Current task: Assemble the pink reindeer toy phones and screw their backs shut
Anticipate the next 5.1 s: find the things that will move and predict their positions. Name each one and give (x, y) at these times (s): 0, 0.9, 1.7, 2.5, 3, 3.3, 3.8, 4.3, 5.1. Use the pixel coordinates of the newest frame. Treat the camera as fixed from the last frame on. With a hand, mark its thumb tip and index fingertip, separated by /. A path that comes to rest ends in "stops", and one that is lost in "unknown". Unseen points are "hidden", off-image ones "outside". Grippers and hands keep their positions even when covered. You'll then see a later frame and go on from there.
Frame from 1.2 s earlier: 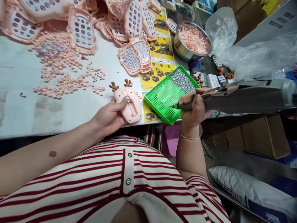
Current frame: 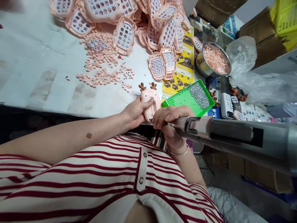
pink reindeer toy phone: (150, 103) (144, 110) (31, 117) hidden hidden hidden hidden hidden hidden
grey electric screwdriver: (232, 138) (247, 123) stops
pink antlered phone back shell with circuit board: hidden hidden hidden outside outside (99, 77) (99, 85) (90, 63) (81, 89)
pink keypad front shell: (169, 61) (169, 61) (169, 61) (169, 61) (169, 61) (169, 61) (169, 61) (158, 71) (131, 95)
left hand: (156, 100)/(153, 92) (147, 118)/(158, 97) (38, 117)/(52, 109) outside outside (116, 98)/(111, 70) (96, 64)/(125, 84) (93, 55)/(117, 68) (86, 66)/(110, 79)
right hand: (163, 130)/(162, 121) (156, 139)/(163, 110) (130, 101)/(130, 100) unknown

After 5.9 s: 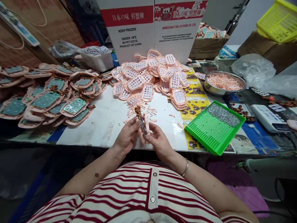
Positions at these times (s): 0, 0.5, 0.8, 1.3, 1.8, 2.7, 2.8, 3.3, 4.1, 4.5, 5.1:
pink antlered phone back shell with circuit board: (141, 127) (143, 128) (144, 129) (141, 138) (142, 130) (148, 131) (148, 130) (147, 127) (164, 123) (162, 123) (156, 131)
pink keypad front shell: (146, 127) (148, 128) (149, 130) (147, 136) (145, 131) (151, 132) (151, 131) (149, 129) (166, 126) (162, 125) (155, 131)
left hand: (142, 120)/(142, 119) (147, 123)/(145, 119) (148, 124)/(147, 119) (140, 126)/(148, 122) (142, 127)/(146, 120) (145, 130)/(143, 123) (143, 127)/(142, 120) (137, 123)/(144, 118) (164, 131)/(161, 119) (162, 127)/(160, 116) (156, 132)/(157, 129)
right hand: (143, 135)/(146, 123) (142, 140)/(146, 124) (141, 144)/(147, 125) (141, 149)/(139, 142) (146, 137)/(145, 124) (150, 136)/(146, 125) (149, 136)/(147, 124) (152, 138)/(151, 126) (165, 127)/(161, 121) (161, 128)/(160, 120) (159, 133)/(157, 128)

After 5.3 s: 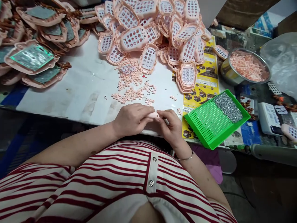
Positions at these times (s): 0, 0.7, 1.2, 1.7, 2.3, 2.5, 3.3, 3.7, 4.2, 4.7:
grey electric screwdriver: (273, 153) (273, 153) (273, 153) outside outside outside (296, 152) (295, 135) hidden hidden
pink antlered phone back shell with circuit board: (152, 115) (146, 113) (149, 114) (170, 130) (171, 127) (171, 127) (173, 127) (174, 128) (173, 128) (172, 126)
pink keypad front shell: (152, 116) (146, 114) hidden hidden hidden hidden hidden hidden hidden hidden
left hand: (152, 117)/(154, 112) (142, 113)/(143, 108) (157, 116)/(159, 109) (178, 128)/(176, 126) (178, 125)/(178, 123) (177, 125)/(178, 122) (181, 127)/(181, 123) (183, 128)/(182, 123) (181, 129)/(182, 124) (177, 125)/(180, 119)

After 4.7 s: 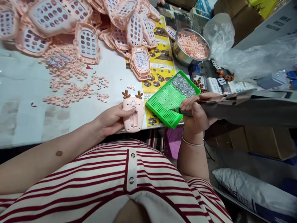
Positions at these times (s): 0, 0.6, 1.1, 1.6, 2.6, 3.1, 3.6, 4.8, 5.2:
grey electric screwdriver: hidden (238, 103) (232, 105) (201, 75) hidden hidden (195, 72) (230, 102) (234, 106)
pink antlered phone back shell with circuit board: (133, 113) (133, 114) (135, 114) (134, 113) (131, 117) (132, 118) (131, 120) (129, 110) (128, 108)
left hand: (138, 111)/(140, 103) (138, 112)/(140, 106) (139, 116)/(142, 107) (141, 113)/(144, 105) (136, 116)/(141, 108) (137, 117)/(141, 109) (138, 117)/(140, 112) (129, 102)/(133, 95) (127, 100)/(132, 94)

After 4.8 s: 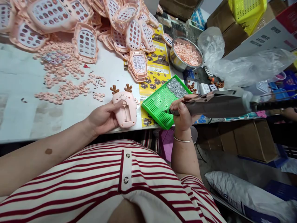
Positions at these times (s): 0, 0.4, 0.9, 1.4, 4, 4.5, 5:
grey electric screwdriver: (216, 104) (220, 108) (217, 122) (202, 111) hidden (242, 121) (242, 121)
pink antlered phone back shell with circuit board: (125, 109) (124, 107) (125, 105) (125, 105) (125, 105) (105, 117) (50, 124)
left hand: (125, 102)/(129, 95) (124, 99)/(128, 94) (126, 96)/(129, 94) (127, 97)/(129, 93) (126, 96)/(124, 93) (96, 119)/(115, 100) (38, 134)/(60, 108)
right hand: (180, 103)/(184, 99) (182, 102)/(187, 98) (158, 120)/(164, 111) (135, 117)/(139, 112) unknown

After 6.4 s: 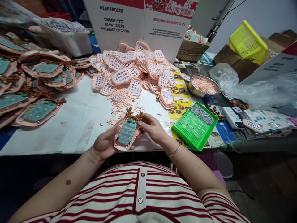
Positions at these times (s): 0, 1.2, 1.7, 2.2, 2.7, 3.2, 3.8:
pink antlered phone back shell with circuit board: (127, 133) (125, 135) (127, 133) (133, 132) (135, 134) (137, 135) (138, 138)
pink keypad front shell: (167, 97) (141, 129) (141, 128) (138, 132) (140, 136) (142, 136) (141, 140)
left hand: (122, 127)/(130, 119) (118, 123)/(129, 122) (123, 125)/(128, 121) (134, 127)/(134, 124) (135, 128)/(137, 123) (137, 134)/(139, 123) (132, 125)/(141, 127)
right hand: (135, 122)/(136, 121) (146, 129)/(143, 122) (139, 142)/(140, 123) (133, 151)/(136, 123) (133, 154)/(136, 126) (136, 153)/(136, 129) (137, 140)/(134, 134)

